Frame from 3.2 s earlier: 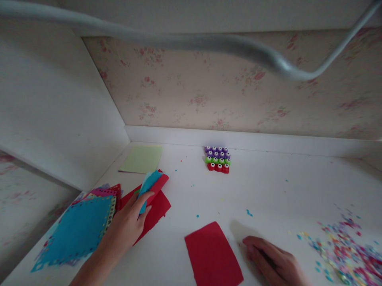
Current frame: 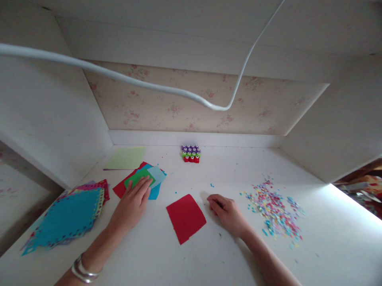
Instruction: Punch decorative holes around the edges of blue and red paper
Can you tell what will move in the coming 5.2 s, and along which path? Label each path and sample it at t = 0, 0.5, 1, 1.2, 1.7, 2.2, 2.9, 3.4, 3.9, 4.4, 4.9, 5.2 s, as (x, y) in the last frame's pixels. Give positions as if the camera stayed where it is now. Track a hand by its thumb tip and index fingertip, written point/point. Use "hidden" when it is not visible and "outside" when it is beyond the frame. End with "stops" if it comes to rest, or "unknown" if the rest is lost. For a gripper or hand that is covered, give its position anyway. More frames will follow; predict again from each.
small red paper square: (186, 218) (192, 207) (193, 201) (193, 201) (191, 200) (187, 201) (187, 201) (188, 203) (191, 209) (192, 214) stops
small red craft punch: (196, 160) (196, 160) (198, 159) (197, 160) (198, 163) (198, 164) (198, 165) (206, 178) (211, 188) stops
left hand: (149, 191)/(153, 180) (187, 206)/(190, 199) (186, 195)/(188, 184) (185, 196)/(189, 184) (182, 196)/(188, 184) (183, 194)/(188, 186) (183, 192)/(189, 181) (184, 194)/(190, 191) (184, 197)/(191, 194) (182, 200)/(191, 197) (181, 196)/(193, 193) (184, 190)/(189, 191)
right hand: (210, 201)/(207, 204) (207, 183)/(205, 184) (199, 160)/(195, 155) (199, 160)/(196, 158) (198, 161)/(195, 160) (197, 161)/(195, 161) (197, 163)/(195, 162) (206, 175)/(204, 176) (213, 186)/(210, 185) (231, 176)/(235, 194) (214, 190)/(209, 184) (212, 191)/(208, 186)

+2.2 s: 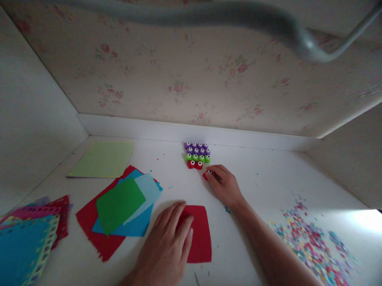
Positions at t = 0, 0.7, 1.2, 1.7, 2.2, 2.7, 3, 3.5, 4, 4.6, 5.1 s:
small red paper square: (190, 234) (191, 236) (191, 242) (198, 251) (198, 258) (194, 262) stops
small red craft punch: (207, 175) (208, 176) (223, 208) (230, 225) (231, 222) (230, 224) (226, 223) (223, 228) (223, 230) (222, 231) (226, 226)
left hand: (186, 231)/(194, 215) (186, 228)/(196, 210) (188, 233)/(197, 228) (187, 238)/(198, 231) (184, 240)/(199, 236) (182, 236)/(202, 232) (188, 230)/(196, 230) (190, 229)/(195, 227) stops
right hand: (208, 172)/(204, 170) (208, 174)/(204, 171) (224, 203)/(218, 200) (233, 220)/(227, 215) (268, 215)/(272, 243) (235, 230)/(227, 218) (232, 230)/(225, 219) (228, 236)/(221, 226) (228, 237)/(221, 227) (227, 238)/(221, 229) (230, 232)/(224, 222)

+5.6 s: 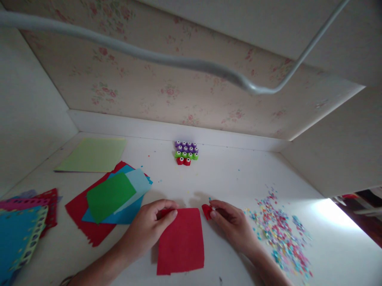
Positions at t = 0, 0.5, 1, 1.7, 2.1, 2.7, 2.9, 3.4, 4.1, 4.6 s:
small red paper square: (181, 241) (180, 241) (180, 238) (179, 239) (179, 241) (176, 242) (176, 241) (176, 244) (185, 249) (187, 249)
small red craft punch: (208, 211) (210, 218) (204, 212) (203, 214) (201, 215) (198, 217) stops
left hand: (178, 211)/(180, 210) (177, 212)/(180, 212) (176, 210)/(179, 209) (177, 209)/(180, 210) (176, 210)/(180, 211) (176, 211)/(180, 210) (175, 211)/(180, 211) (177, 214)/(182, 216) (186, 245)/(189, 228) (195, 271)/(195, 241)
right hand: (211, 211)/(207, 205) (217, 219)/(204, 209) (208, 218)/(204, 211) (207, 220)/(202, 214) (206, 221)/(200, 214) (204, 224)/(196, 215) (205, 225)/(196, 217) (202, 228)/(193, 220) (206, 225)/(196, 219) (206, 224)/(198, 216)

